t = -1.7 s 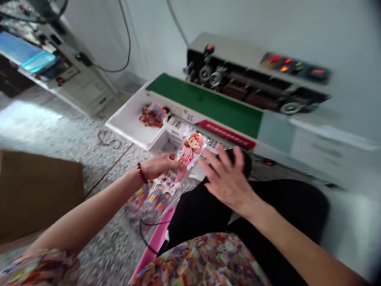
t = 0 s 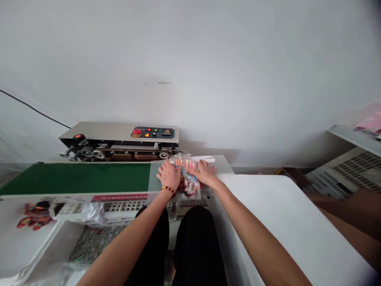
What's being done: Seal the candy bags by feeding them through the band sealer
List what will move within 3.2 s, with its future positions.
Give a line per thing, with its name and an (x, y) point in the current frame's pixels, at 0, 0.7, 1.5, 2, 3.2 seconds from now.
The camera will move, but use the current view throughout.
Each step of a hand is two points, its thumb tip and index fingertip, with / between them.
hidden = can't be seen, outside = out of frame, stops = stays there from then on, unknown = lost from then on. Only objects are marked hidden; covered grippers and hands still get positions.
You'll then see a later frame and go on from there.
left hand: (180, 166)/(170, 160) (173, 173)/(177, 165) (174, 174)/(175, 169) (171, 167)/(170, 160) (174, 175)/(178, 165)
right hand: (187, 170)/(195, 164) (189, 174)/(186, 164) (181, 162)/(179, 163) (175, 157)/(176, 158) (186, 159)/(183, 158)

